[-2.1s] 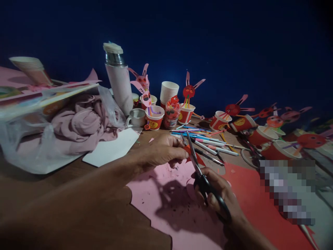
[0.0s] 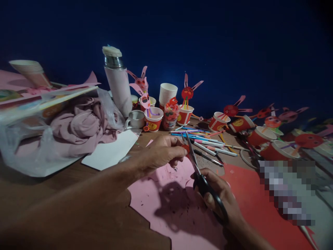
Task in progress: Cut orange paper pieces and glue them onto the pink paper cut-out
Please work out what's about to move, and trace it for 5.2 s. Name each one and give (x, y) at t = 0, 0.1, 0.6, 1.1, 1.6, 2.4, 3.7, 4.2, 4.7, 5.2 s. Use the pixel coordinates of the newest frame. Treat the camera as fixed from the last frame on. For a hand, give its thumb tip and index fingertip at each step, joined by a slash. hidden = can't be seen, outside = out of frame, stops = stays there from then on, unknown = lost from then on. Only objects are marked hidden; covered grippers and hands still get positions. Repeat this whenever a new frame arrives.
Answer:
orange paper scrap: (186, 149) (186, 149) (185, 154) (184, 156) (188, 156) (187, 152) (186, 154) stops

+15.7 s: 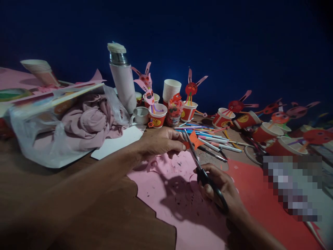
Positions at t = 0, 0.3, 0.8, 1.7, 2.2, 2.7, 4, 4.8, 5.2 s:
black-handled scissors: (199, 168) (199, 167) (208, 156) (203, 166) (203, 167) (203, 167) (199, 165) (188, 185) (169, 211)
orange paper scrap: (195, 141) (191, 141) (177, 152) stops
small round orange paper piece: hidden hidden (185, 139) (188, 146) (188, 148) (187, 149) (189, 176) stops
left hand: (185, 150)/(186, 151) (184, 149)/(186, 150) (185, 141)/(185, 144) (191, 146)/(189, 148) (189, 149)/(188, 151) (188, 149)/(188, 151) (166, 134)/(165, 141) (173, 147)/(166, 152) (159, 134)/(154, 147)
right hand: (204, 185)/(197, 176) (202, 183)/(197, 175) (205, 172)/(202, 162) (210, 185)/(200, 177) (217, 186)/(202, 178) (212, 185)/(200, 178) (201, 179)/(192, 169) (212, 215)/(189, 204) (191, 234)/(179, 219)

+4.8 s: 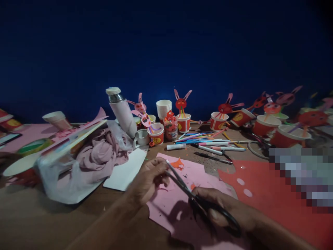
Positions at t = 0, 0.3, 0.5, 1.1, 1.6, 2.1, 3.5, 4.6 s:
black-handled scissors: (190, 195) (181, 227) (180, 230) (175, 220) stops
orange paper scrap: (177, 165) (177, 165) (177, 165) (177, 165) (177, 165) (177, 165) (178, 164) (170, 149)
left hand: (170, 162)/(166, 168) (156, 153)/(154, 165) (165, 163)/(166, 175) (183, 185)/(185, 191) (184, 191)/(186, 189) (172, 171)/(175, 171) (180, 165)/(176, 169) (175, 153)/(175, 154)
right hand: (211, 220)/(196, 215) (205, 248)/(191, 234) outside/(189, 228) (197, 210)/(194, 212) (195, 189)/(195, 189) (196, 187)/(195, 187) (215, 163)/(211, 165) (194, 243)/(186, 227)

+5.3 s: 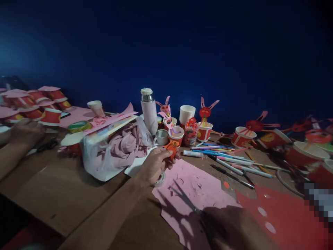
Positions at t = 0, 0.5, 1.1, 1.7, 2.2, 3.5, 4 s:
black-handled scissors: (198, 212) (228, 193) (226, 193) (224, 191) stops
orange paper scrap: (172, 149) (184, 159) (211, 167) (211, 171) (211, 172) stops
left hand: (176, 152)/(177, 152) (190, 159)/(188, 160) (215, 173)/(216, 171) (217, 178)/(219, 176) (218, 178)/(220, 175) (216, 180)/(218, 179) (214, 181)/(215, 178)
right hand: (211, 228)/(206, 226) (241, 228)/(216, 196) (233, 221)/(222, 215) (232, 217)/(219, 209) (229, 215)/(217, 209) (226, 216)/(216, 209) (227, 216)/(219, 212)

